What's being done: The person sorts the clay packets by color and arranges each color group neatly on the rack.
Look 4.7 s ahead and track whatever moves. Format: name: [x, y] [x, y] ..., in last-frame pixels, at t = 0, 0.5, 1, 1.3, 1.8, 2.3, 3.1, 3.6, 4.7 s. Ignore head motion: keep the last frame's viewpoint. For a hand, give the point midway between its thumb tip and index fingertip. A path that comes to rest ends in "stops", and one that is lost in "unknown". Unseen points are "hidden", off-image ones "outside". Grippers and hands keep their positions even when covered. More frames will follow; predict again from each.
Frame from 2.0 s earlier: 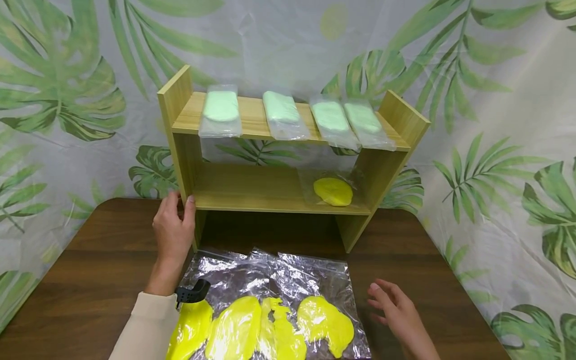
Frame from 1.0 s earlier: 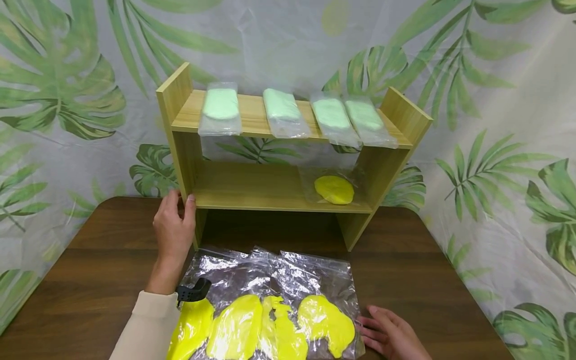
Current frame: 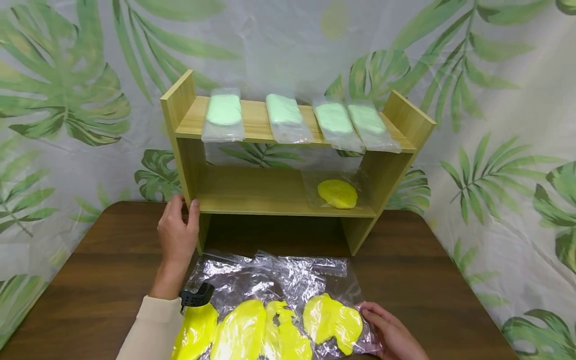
bagged yellow clay, rounded with a lobe: [332, 319] [332, 320] [337, 322] [339, 320] [347, 310] [350, 310] [356, 304] [368, 295] [372, 274]
right hand: [361, 309] [358, 305] [353, 319] [352, 315] [357, 313] [359, 308] [367, 303] [382, 298] [386, 271]

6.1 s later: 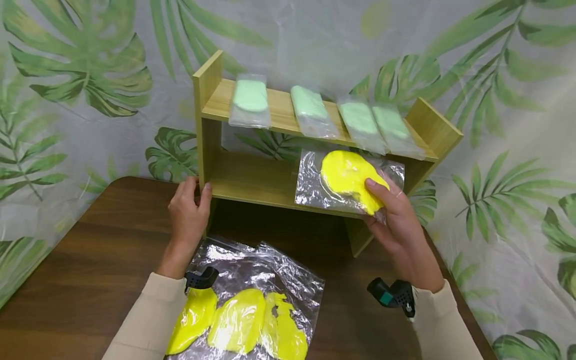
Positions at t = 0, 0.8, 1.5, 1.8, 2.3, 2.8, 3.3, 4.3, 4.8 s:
bagged yellow clay, rounded with a lobe: [350, 178] [329, 157] [321, 157] [320, 168] [316, 184] stops
right hand: [367, 175] [348, 150] [341, 150] [336, 160] [339, 173] [342, 181] [339, 179] [339, 182] [346, 182]

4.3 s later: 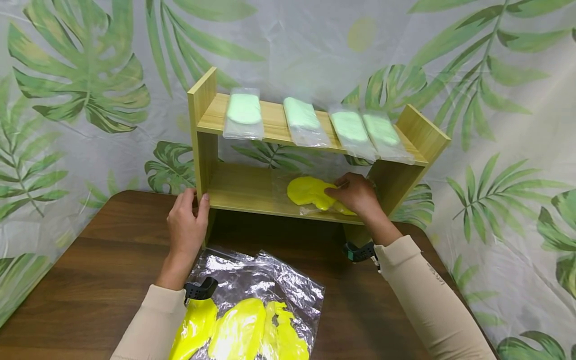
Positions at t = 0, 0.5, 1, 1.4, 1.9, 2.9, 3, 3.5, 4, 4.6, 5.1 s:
bagged yellow clay, ragged with holes: [284, 329] [284, 329] [284, 329] [284, 329] [284, 329] [287, 331] [288, 333] [300, 331] [307, 332] [321, 329] [323, 327]
right hand: [335, 188] [341, 188] [356, 217] [352, 252] [343, 291] [319, 336] [316, 340] [327, 337] [325, 326] [326, 329] [331, 326]

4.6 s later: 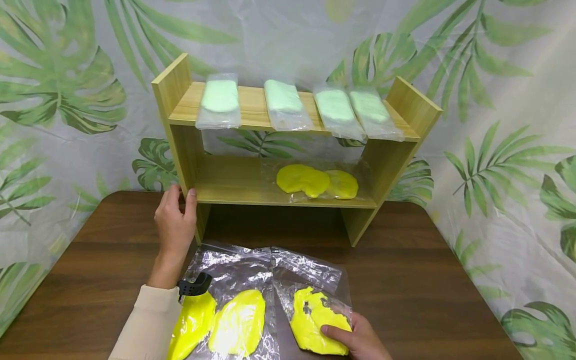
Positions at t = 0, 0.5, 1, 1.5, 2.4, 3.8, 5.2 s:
bagged yellow clay, ragged with holes: [318, 318] [320, 316] [320, 315] [320, 315] [321, 314] [332, 253] [303, 167]
right hand: [325, 317] [330, 313] [331, 311] [330, 311] [332, 310] [343, 251] [315, 160]

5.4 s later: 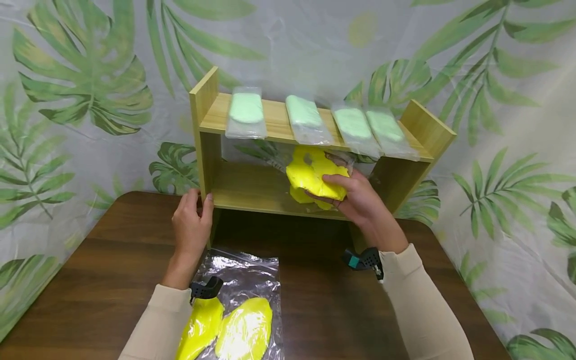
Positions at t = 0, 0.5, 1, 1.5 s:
bagged yellow clay, ragged with holes: [315, 173] [304, 163] [295, 160] [287, 163]
right hand: [323, 166] [317, 152] [304, 152] [297, 155]

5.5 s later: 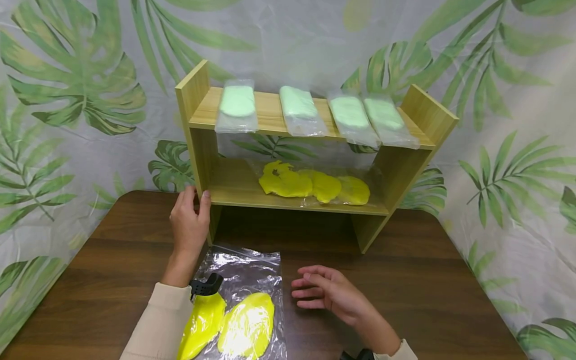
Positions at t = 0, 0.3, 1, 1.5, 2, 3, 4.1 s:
bagged yellow clay, smooth oval: [247, 325] [247, 325] [247, 325] [247, 326] [261, 319] [277, 314] [311, 283]
right hand: [304, 273] [299, 286] [294, 297] [286, 307] [289, 300] [287, 299] [328, 269]

